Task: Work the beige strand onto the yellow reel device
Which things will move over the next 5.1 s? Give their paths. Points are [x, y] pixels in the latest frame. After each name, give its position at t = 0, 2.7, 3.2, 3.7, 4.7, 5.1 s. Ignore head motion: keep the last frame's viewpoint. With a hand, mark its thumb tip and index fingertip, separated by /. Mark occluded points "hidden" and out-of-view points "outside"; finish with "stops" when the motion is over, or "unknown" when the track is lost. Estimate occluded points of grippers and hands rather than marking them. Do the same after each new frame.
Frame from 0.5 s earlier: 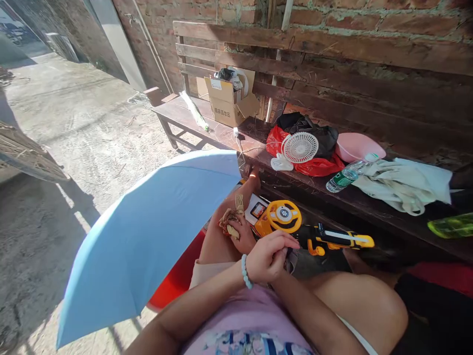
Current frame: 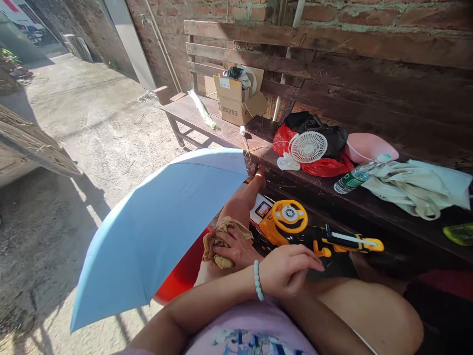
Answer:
beige patterned cloth: [223, 243] [279, 224] [293, 237] [290, 215] [271, 203] [297, 218]
left hand: [308, 273]/[325, 275] [273, 183]/[274, 179] [296, 203]/[305, 197] [275, 221]/[274, 217] [277, 210]/[280, 211] [275, 219]/[276, 215]
right hand: [221, 262]/[214, 252] [277, 218]/[271, 215] [298, 219]/[292, 213] [284, 219]/[286, 212] [273, 208]/[271, 203] [293, 223]/[297, 218]

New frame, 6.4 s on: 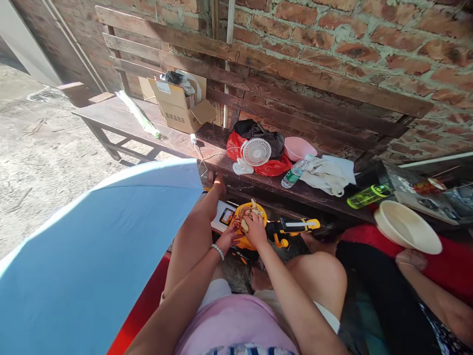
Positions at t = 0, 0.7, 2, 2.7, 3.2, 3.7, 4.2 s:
beige patterned cloth: [245, 221] [249, 235] [249, 235] [261, 206] [258, 222] [254, 199] [260, 218]
left hand: [241, 235]/[241, 224] [242, 234]/[241, 221] [241, 227]/[237, 221] [233, 230]/[230, 223] [239, 232]/[237, 227] stops
right hand: [246, 228]/[243, 217] [252, 247]/[245, 232] [250, 247]/[246, 233] [259, 214]/[260, 205] [255, 232]/[257, 224] [250, 213]/[249, 205] [258, 225]/[261, 220]

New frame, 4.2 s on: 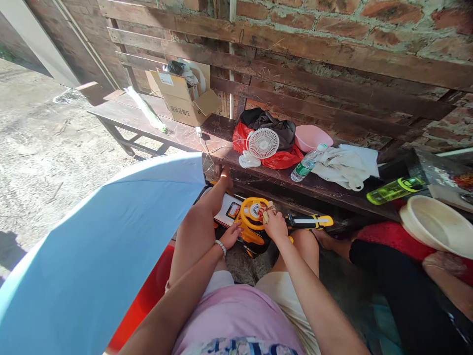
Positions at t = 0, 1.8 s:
beige patterned cloth: [267, 212] [240, 204]
right hand: [264, 219]/[268, 214] [239, 209]/[239, 202]

